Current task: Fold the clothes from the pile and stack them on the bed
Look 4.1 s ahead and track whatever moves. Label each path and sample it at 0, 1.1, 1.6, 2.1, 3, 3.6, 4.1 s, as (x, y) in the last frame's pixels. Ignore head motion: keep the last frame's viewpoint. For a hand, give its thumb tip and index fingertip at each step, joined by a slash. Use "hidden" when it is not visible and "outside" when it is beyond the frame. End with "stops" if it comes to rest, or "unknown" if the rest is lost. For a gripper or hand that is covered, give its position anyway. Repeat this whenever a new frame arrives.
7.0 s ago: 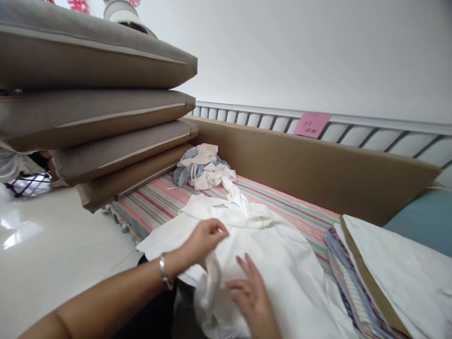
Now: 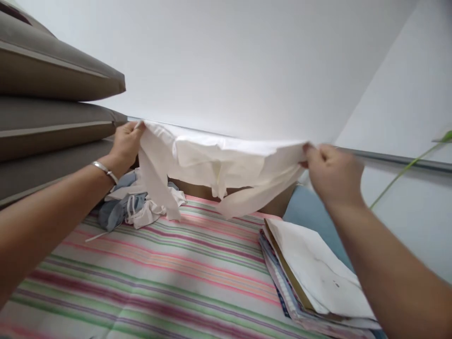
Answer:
white long-sleeved shirt: (222, 162) (182, 275) (185, 285) (187, 280) (185, 286) (183, 277) (185, 269)
left hand: (144, 125)/(146, 133) (94, 294)/(105, 291) outside/(112, 335) outside/(137, 316) (134, 338)/outside outside/(185, 317) (163, 296)/(166, 306)
right hand: (308, 147)/(305, 166) outside outside outside outside (193, 338)/(190, 333) outside/(189, 301)

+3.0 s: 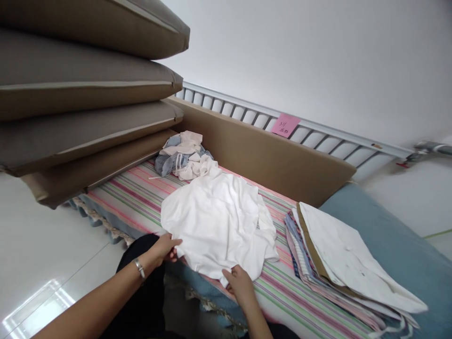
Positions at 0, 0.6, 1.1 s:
white long-sleeved shirt: (219, 224) (218, 218) (219, 214)
left hand: (185, 239)/(179, 241) (208, 255)/(218, 240) (208, 222)/(208, 228)
right hand: (221, 268)/(227, 272) (227, 250)/(223, 249) (212, 252)/(220, 235)

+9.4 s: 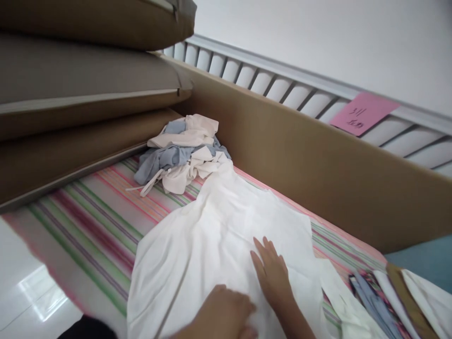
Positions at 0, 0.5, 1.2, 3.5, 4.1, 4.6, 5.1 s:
white long-sleeved shirt: (226, 259) (231, 290) (229, 272) (233, 299) (245, 324) (245, 322) (246, 327)
left hand: (250, 323)/(258, 310) (172, 205)/(178, 202) (172, 195)/(169, 195) unknown
right hand: (258, 252)/(257, 239) (269, 282)/(274, 265) (269, 281)/(274, 264) outside outside outside unknown

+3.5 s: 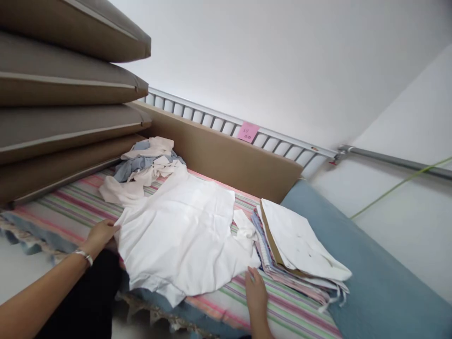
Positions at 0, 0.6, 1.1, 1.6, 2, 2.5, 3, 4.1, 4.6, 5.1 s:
right hand: (249, 274)/(247, 269) (237, 268)/(236, 274) (242, 266)/(240, 275) unknown

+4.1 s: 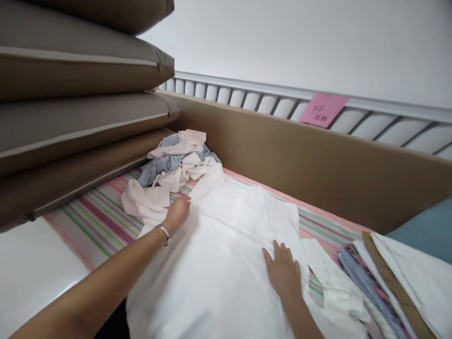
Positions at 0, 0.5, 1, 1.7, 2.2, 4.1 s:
left hand: (188, 202)/(191, 200) (191, 206)/(187, 207) (185, 199)/(183, 200) (206, 214)/(202, 202) (198, 210)/(195, 197) outside/(255, 313)
right hand: (266, 249)/(275, 241) (269, 254)/(277, 243) (269, 253)/(277, 243) (270, 254)/(277, 243) (265, 242)/(275, 234) (384, 294)/(375, 291)

